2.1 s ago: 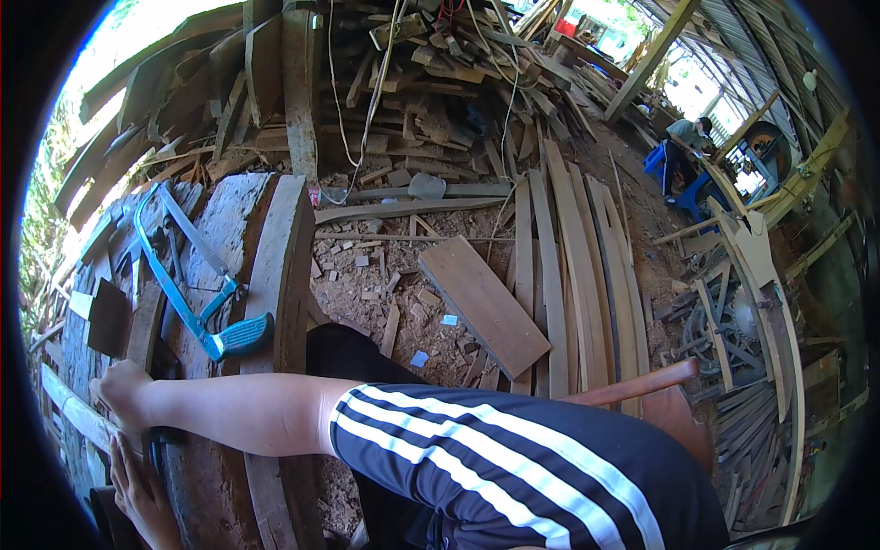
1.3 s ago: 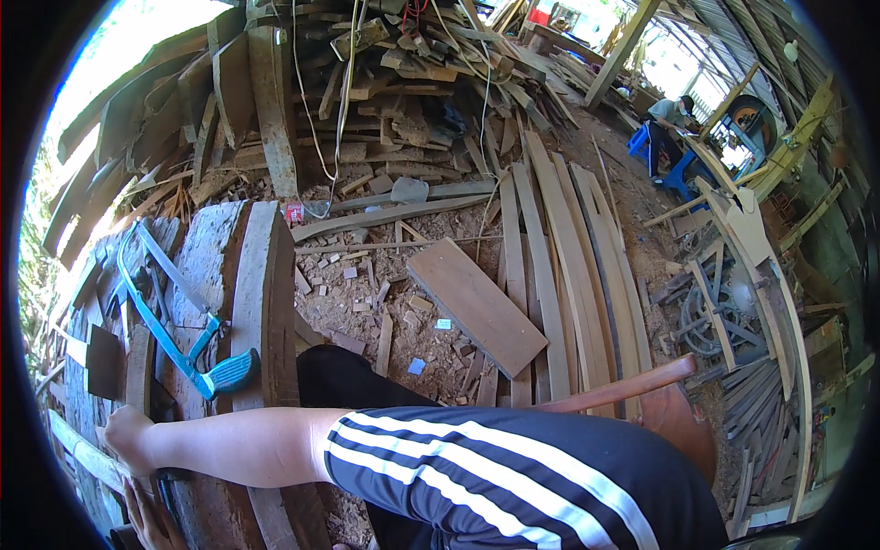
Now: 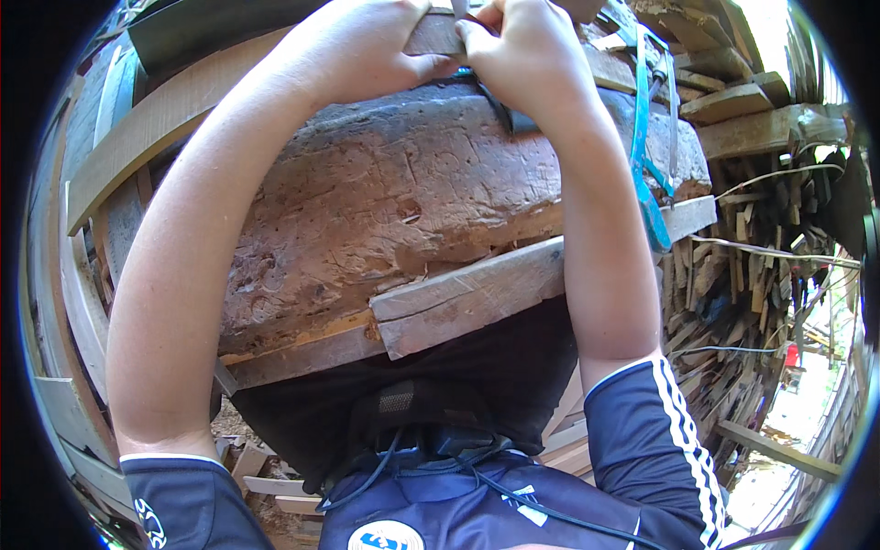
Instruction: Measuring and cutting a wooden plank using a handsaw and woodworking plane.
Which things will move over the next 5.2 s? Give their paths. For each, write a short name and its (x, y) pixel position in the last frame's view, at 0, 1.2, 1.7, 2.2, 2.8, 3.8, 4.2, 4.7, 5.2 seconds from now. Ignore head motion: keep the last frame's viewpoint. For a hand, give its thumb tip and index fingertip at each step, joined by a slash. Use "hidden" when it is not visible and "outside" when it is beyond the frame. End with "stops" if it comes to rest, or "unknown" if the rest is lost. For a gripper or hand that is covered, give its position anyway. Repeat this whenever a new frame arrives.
long curved wooden plank: (254, 69) (234, 88) (248, 82) (242, 83) (370, 52) (327, 55) (327, 55) (253, 85) (250, 79)
dark sanding belt loop: (220, 30) (220, 30) (220, 30) (220, 30) (220, 30) hidden hidden (160, 49) (160, 49)
flat metal marking blade: (461, 14) (455, 11) (432, 9) (428, 10) hidden outside outside (445, 12) (434, 10)
left hand: (433, 54)/(415, 22) (435, 79)/(397, 36) (421, 75)/(385, 27) (407, 73)/(397, 18) (394, 67)/(391, 20) unknown
right hand: (473, 28)/(481, 32) (453, 20)/(469, 27) (448, 27)/(451, 27) (440, 43)/(438, 42) (401, 27)/(405, 24) (457, 14)/(462, 8) (462, 12)/(468, 8) (454, 21)/(467, 26) (429, 29)/(451, 37)

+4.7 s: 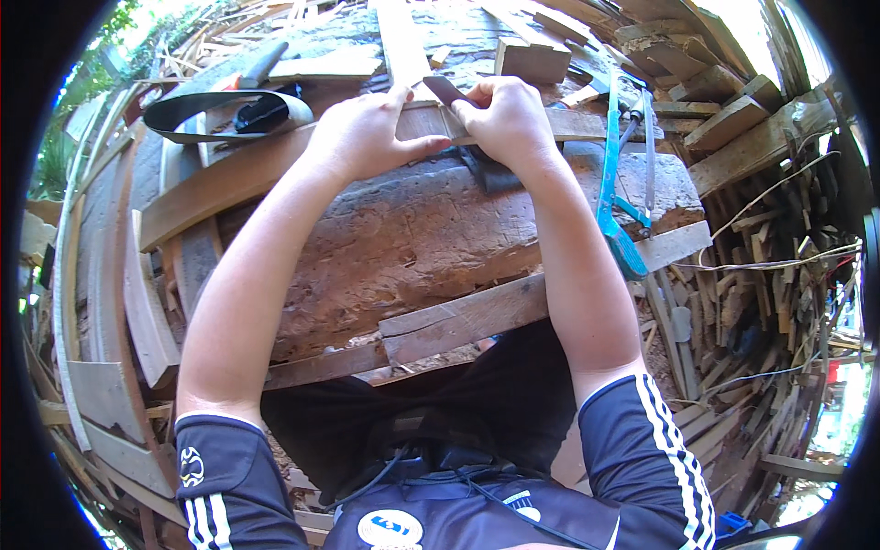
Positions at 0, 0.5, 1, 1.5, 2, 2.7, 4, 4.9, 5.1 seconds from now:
long curved wooden plank: (305, 154) (303, 147) (318, 143) (323, 151) (319, 154) (323, 151) (327, 145) (313, 152) (316, 143)
flat metal marking blade: (448, 94) (442, 92) (450, 83) (442, 81) (446, 106) (452, 111) (442, 84) (430, 95) (427, 82)
left hand: (440, 145)/(407, 85) (423, 156)/(397, 96) (434, 156)/(406, 124) (435, 162)/(407, 119) (429, 164)/(398, 123) (429, 159)/(399, 124) (433, 160)/(403, 123) (416, 155)/(386, 121) (419, 152)/(392, 117)
right hand: (455, 101)/(469, 103) (437, 110)/(456, 114) (449, 97)/(464, 101) (447, 92)/(456, 93) (447, 118)/(457, 117) (453, 133)/(464, 135) (446, 95)/(458, 100) (436, 124)/(445, 122) (446, 103)/(445, 100)

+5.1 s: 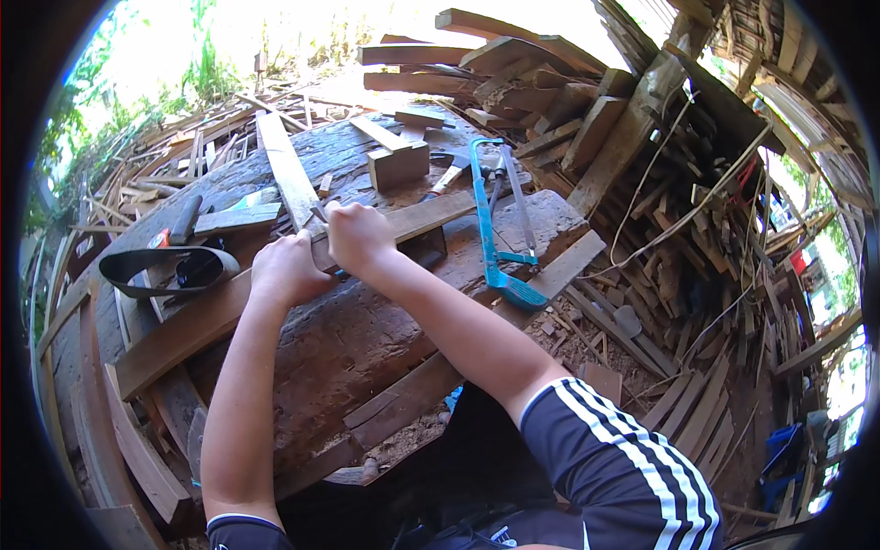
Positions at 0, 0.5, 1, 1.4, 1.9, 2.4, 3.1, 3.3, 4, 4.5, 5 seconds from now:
long curved wooden plank: (247, 289) (242, 299) (250, 286) (247, 288) (241, 293) (303, 269) (297, 271) (298, 267) (297, 266) (298, 268) (311, 263)
flat metal marking blade: (320, 214) (322, 225) (336, 218) (327, 211) (384, 255) (399, 261) (380, 291) stops
left hand: (330, 277)/(301, 253) (327, 282)/(295, 257) (334, 273)/(305, 251) (333, 276)/(305, 252) (326, 284)/(298, 257) (318, 292)/(293, 266) (307, 295)/(286, 279) (305, 293)/(288, 279) (301, 294)/(286, 279) (308, 294)/(289, 279) (336, 289)/(305, 274)
right hand: (339, 229)/(338, 226) (337, 249)/(337, 242) (338, 238)/(346, 237) (340, 233)/(338, 227) (389, 265)/(399, 273) (410, 269)/(412, 272) (404, 281)/(399, 261) (403, 283)/(399, 263) (380, 300)/(380, 292) (379, 300)/(377, 290) (391, 182)/(413, 127)

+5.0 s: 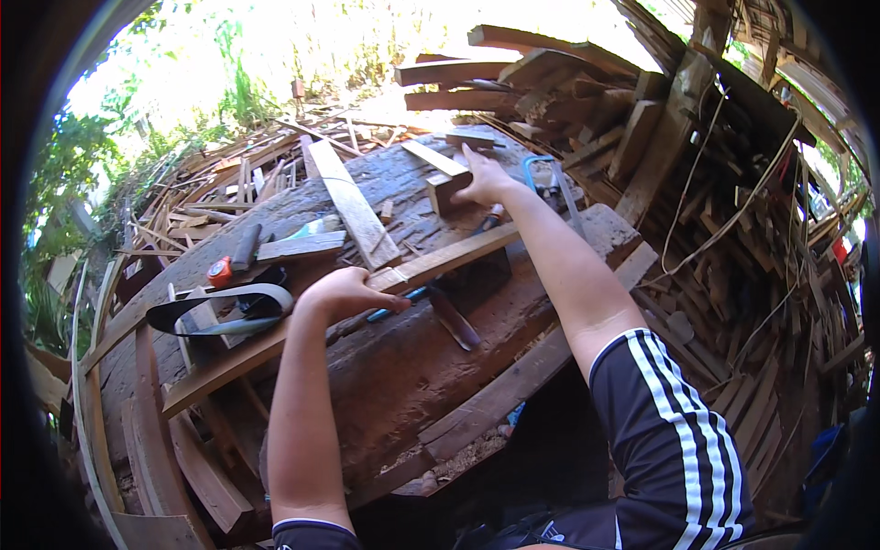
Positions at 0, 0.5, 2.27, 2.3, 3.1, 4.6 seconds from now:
long curved wooden plank: (378, 285) (380, 282) (348, 222) (355, 232) (376, 295) (377, 302)
wooden block with attached strip: (445, 183) (453, 183) (473, 353) (468, 348) (431, 354) (442, 359)
left hand: (407, 310)/(372, 295) (403, 310)/(370, 293) (334, 271)/(318, 217) (351, 279)/(335, 226) (377, 330)/(371, 272) (377, 312)/(342, 304)
right hand: (450, 202)/(466, 146) (444, 183)/(470, 170) (473, 383)/(495, 352) (464, 374)/(489, 345) (418, 373)/(450, 345) (511, 319)/(551, 268)

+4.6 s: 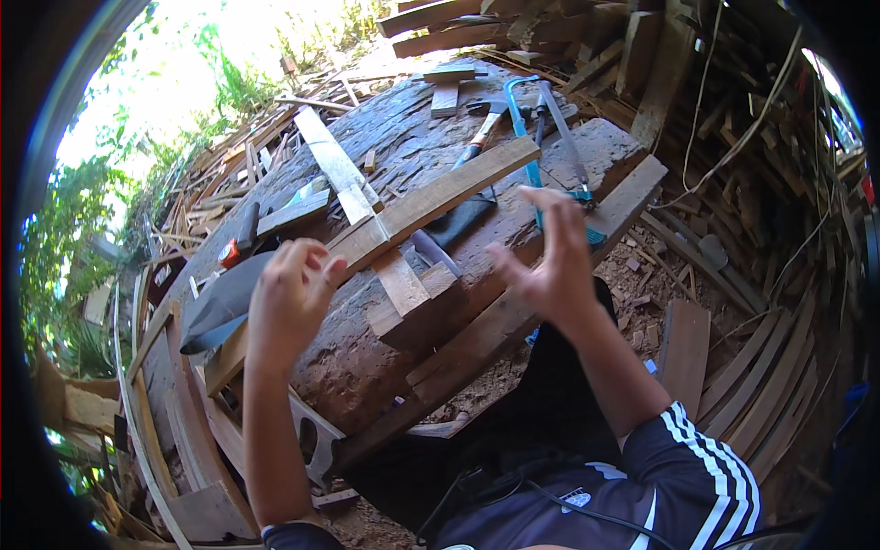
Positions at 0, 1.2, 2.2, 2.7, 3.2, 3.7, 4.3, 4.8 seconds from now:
long curved wooden plank: (351, 250) (374, 219) (374, 218) (375, 212) (374, 215) (376, 213) (409, 190) (388, 186)
teal hacksaw: (546, 154) (542, 149) (632, 175) (587, 174) (471, 212) (504, 251) (422, 151) (485, 190)
left hand: (347, 260)/(322, 259) (405, 228)/(362, 197) (402, 222)/(370, 200) (399, 222)/(370, 200) (399, 222)/(371, 201) (401, 221)/(370, 197) (386, 222)/(367, 202) (352, 226)/(341, 221)
right hand: (489, 249)/(526, 190) (536, 230)/(547, 202) (666, 243)/(654, 258) (615, 274)/(607, 237) (527, 285)/(516, 257) (569, 341)/(564, 289) (437, 245)/(448, 179) (472, 320)/(478, 229)

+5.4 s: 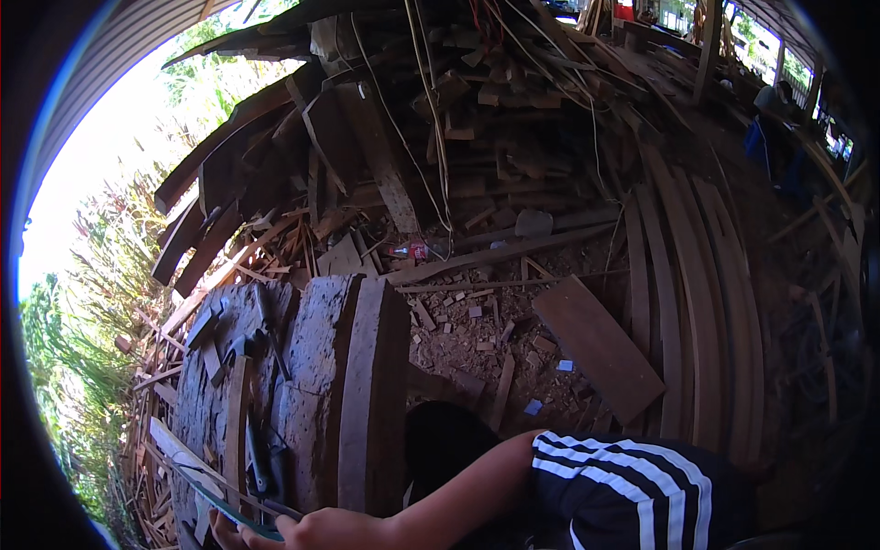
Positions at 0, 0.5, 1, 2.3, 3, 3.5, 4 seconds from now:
long curved wooden plank: (234, 474) (249, 493) (258, 505) (245, 502) (255, 536) (255, 531) (253, 528)
teal hacksaw: (220, 503) (201, 491) (217, 498) (219, 510) (206, 495) stops
left hand: (258, 509)/(246, 498) (284, 511)/(268, 501) (265, 522)/(240, 518) (253, 491)/(233, 491) stops
right hand: outside/(263, 542) outside/(285, 545) outside/(245, 515) (290, 510)/(241, 501) (257, 490)/(214, 483) (267, 493)/(229, 480) (273, 498)/(231, 484)

